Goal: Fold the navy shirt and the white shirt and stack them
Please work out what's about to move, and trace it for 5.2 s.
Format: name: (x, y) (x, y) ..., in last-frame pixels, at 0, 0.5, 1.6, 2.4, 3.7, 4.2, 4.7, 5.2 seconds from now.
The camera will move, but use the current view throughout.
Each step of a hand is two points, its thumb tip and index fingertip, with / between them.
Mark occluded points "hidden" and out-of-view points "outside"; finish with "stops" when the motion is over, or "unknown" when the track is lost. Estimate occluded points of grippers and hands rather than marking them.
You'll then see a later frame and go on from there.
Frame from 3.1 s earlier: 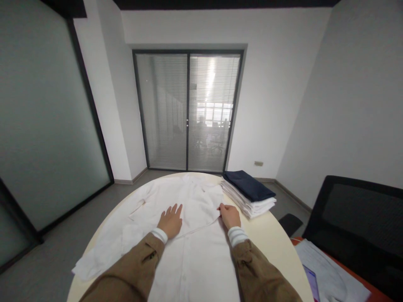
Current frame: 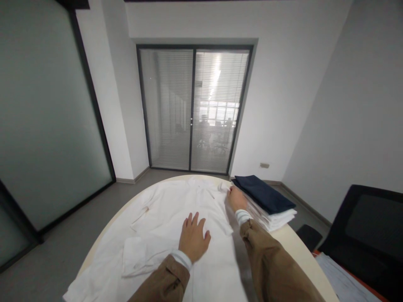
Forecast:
white button-up shirt: (193, 243) (194, 245) (203, 252) (201, 252) (195, 251) (197, 252) (200, 251) (203, 252)
left hand: (207, 231)/(205, 219) (212, 235)/(209, 221) (212, 236)/(212, 235) (209, 245)/(207, 246) (142, 257)/(141, 248) (152, 245)/(153, 238) (200, 239)/(196, 219) (203, 237)/(194, 224)

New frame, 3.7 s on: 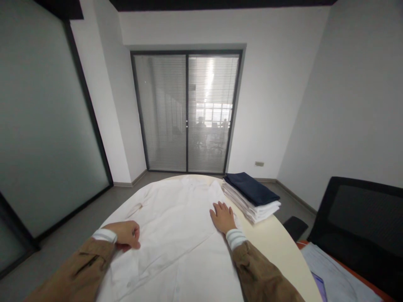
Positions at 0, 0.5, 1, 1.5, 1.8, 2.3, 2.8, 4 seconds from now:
white button-up shirt: (186, 242) (188, 242) (191, 242) (194, 242) (193, 241) (187, 235) (186, 237) (197, 235)
left hand: (136, 248)/(136, 241) (145, 236)/(146, 230) (190, 231)/(188, 213) (193, 228)/(186, 218) (195, 231)/(197, 213) (194, 234)/(195, 217) (196, 232)/(196, 216) (194, 210)/(191, 201)
right hand: (212, 211)/(214, 205) (209, 213)/(212, 206) (208, 215)/(212, 206) (207, 236)/(214, 216) (212, 210)/(217, 203) (219, 193)/(219, 194) (215, 194)/(216, 190) (207, 216)/(214, 205)

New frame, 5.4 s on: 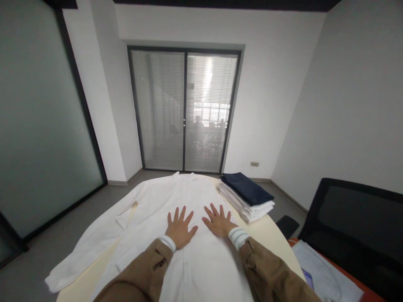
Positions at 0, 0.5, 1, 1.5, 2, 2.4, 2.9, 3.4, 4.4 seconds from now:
white button-up shirt: (191, 240) (186, 244) (181, 242) stops
left hand: (197, 226)/(192, 211) (189, 239)/(191, 224) (153, 205)/(148, 198) (136, 203)/(129, 197) (169, 220)/(169, 224) (150, 205)/(154, 210) (177, 233)/(178, 235) (161, 210)/(158, 201) (173, 223)/(179, 219)
right hand: (203, 218)/(205, 207) (192, 215)/(196, 206) (189, 217)/(193, 207) (190, 217)/(193, 207) unknown

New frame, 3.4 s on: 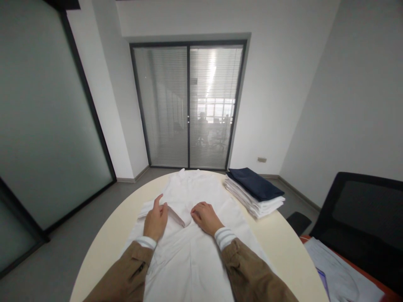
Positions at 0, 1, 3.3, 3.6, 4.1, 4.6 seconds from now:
left hand: (167, 205)/(165, 197) (179, 218)/(185, 215) (155, 212)/(159, 207) (152, 208)/(155, 206) (148, 209)/(154, 205) (149, 207)/(152, 202)
right hand: (193, 215)/(192, 215) (203, 218)/(210, 208) unknown

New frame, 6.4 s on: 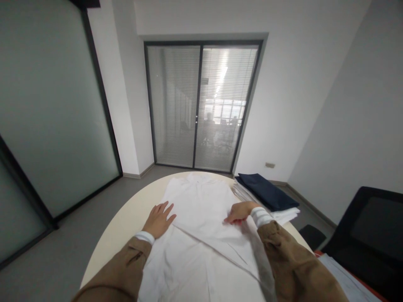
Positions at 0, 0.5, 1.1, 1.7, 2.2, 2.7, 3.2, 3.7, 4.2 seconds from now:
left hand: (174, 216)/(173, 205) (183, 212)/(179, 202) (190, 224)/(185, 209) (187, 220)/(184, 206) (186, 218)/(183, 206) (184, 217)/(180, 205) (171, 211)/(164, 202) (159, 206)/(158, 203) (171, 203)/(172, 196)
right hand: (224, 224)/(235, 226) (231, 226)/(233, 223) (222, 222)/(220, 207) (198, 236)/(198, 214) (203, 244)/(200, 225) (198, 223)/(202, 220) (189, 231)/(191, 214) (189, 243)/(194, 218) (190, 245)/(188, 224)

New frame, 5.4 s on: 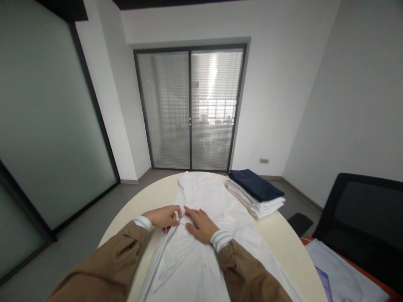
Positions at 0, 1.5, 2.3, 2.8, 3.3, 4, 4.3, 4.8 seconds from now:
white button-up shirt: (198, 237) (207, 239) stops
left hand: (180, 226)/(180, 220) (194, 256)/(198, 256) (203, 260)/(205, 262) (204, 261)/(209, 257) (205, 261)/(198, 236) (179, 217)/(179, 211) (178, 212)/(180, 205) (171, 201)/(172, 192)
right hand: (188, 226)/(184, 207) (193, 211)/(190, 206) (195, 215)/(192, 208) (196, 214)/(194, 204) (195, 214)/(194, 206) (185, 231)/(185, 213) (191, 265)/(184, 229) (181, 228)/(182, 220)

